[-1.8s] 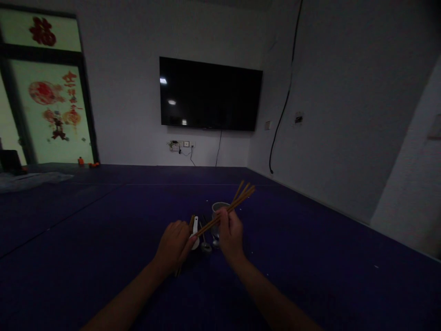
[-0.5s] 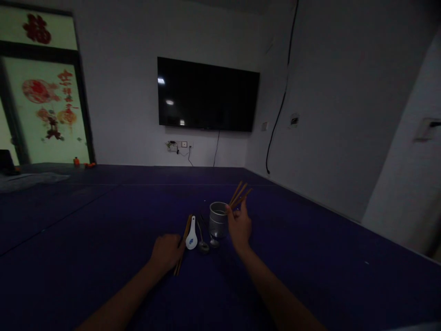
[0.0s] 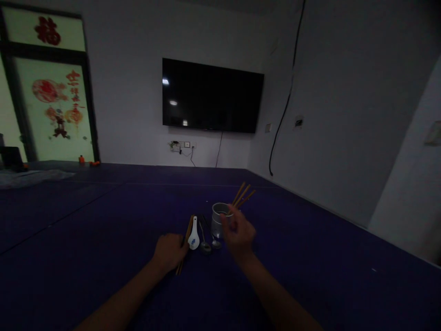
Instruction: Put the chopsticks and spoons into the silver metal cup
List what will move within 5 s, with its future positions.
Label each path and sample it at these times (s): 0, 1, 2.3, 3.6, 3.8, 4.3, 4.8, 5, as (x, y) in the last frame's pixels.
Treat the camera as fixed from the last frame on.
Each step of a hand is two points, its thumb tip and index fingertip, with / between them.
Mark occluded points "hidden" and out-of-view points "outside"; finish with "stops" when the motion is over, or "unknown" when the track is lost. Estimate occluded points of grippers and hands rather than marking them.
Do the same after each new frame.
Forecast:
bunch of wooden chopsticks: (185, 243) (180, 233) stops
right hand: (221, 216)/(226, 207) (191, 252)/(187, 252) (189, 256)/(187, 252) stops

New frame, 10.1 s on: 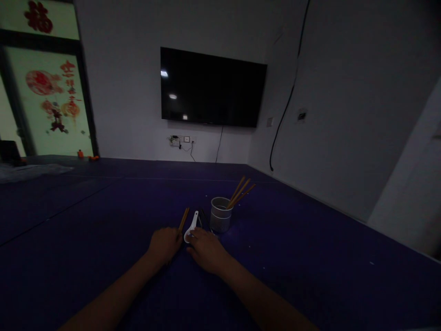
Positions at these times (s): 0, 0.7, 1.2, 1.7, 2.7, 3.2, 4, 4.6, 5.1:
bunch of wooden chopsticks: (181, 228) (180, 228) (180, 228) (181, 229) (180, 229) (180, 228) (181, 219) (212, 216) (243, 199)
left hand: (181, 235)/(176, 242) (181, 236)/(176, 241) (181, 236)/(176, 241) (182, 236)/(176, 242) (183, 236)/(176, 243) (180, 237)/(175, 240) (177, 231)/(173, 234) (199, 238)/(196, 235) (193, 231)/(187, 235)
right hand: (188, 251)/(185, 244) (188, 250)/(185, 243) (188, 251)/(184, 243) (188, 251)/(185, 243) (188, 251)/(185, 244) (188, 252)/(185, 244) (188, 251)/(185, 243) (204, 218)/(198, 222) (234, 196)/(231, 200)

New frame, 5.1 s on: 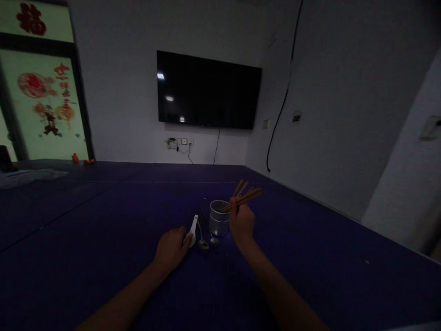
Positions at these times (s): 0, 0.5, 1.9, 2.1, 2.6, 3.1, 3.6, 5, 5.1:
white ceramic spoon: (192, 233) (191, 233) (189, 225) (196, 227) (204, 235) (227, 208) (225, 212) (229, 210) (229, 210)
left hand: (192, 235)/(186, 240) (195, 240)/(186, 243) (189, 232)/(184, 229) (195, 237)/(193, 226) (199, 247)/(197, 229) (198, 240)/(198, 226) (196, 242)/(197, 231) (198, 248)/(196, 250) (197, 248)/(196, 250)
right hand: (232, 199)/(230, 203) (224, 203)/(228, 210) (196, 228)/(193, 230) unknown

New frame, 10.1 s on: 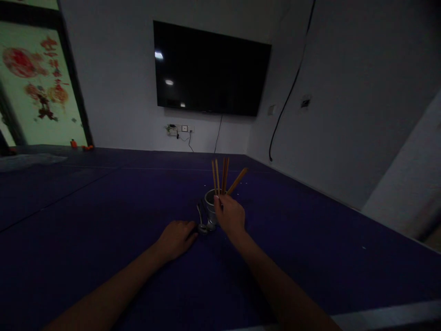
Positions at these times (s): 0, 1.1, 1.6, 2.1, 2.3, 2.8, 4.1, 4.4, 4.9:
white ceramic spoon: (220, 197) (228, 198) stops
metal spoon: (209, 225) (209, 225) (209, 225) (209, 225) (209, 225) hidden (199, 224) (199, 228) (242, 193)
silver metal cup: (214, 208) (217, 208) (221, 206) stops
left hand: (197, 235)/(195, 233) (195, 232)/(193, 233) (194, 232)/(192, 234) (194, 231)/(193, 233) (192, 224)/(189, 232) (189, 217)/(186, 227) (185, 221)/(189, 220) (191, 226)/(195, 219) (190, 219)/(191, 219)
right hand: (216, 198)/(215, 200) (224, 196)/(222, 193) (228, 195)/(227, 195) (228, 196)/(225, 191) (215, 203)/(211, 196) unknown

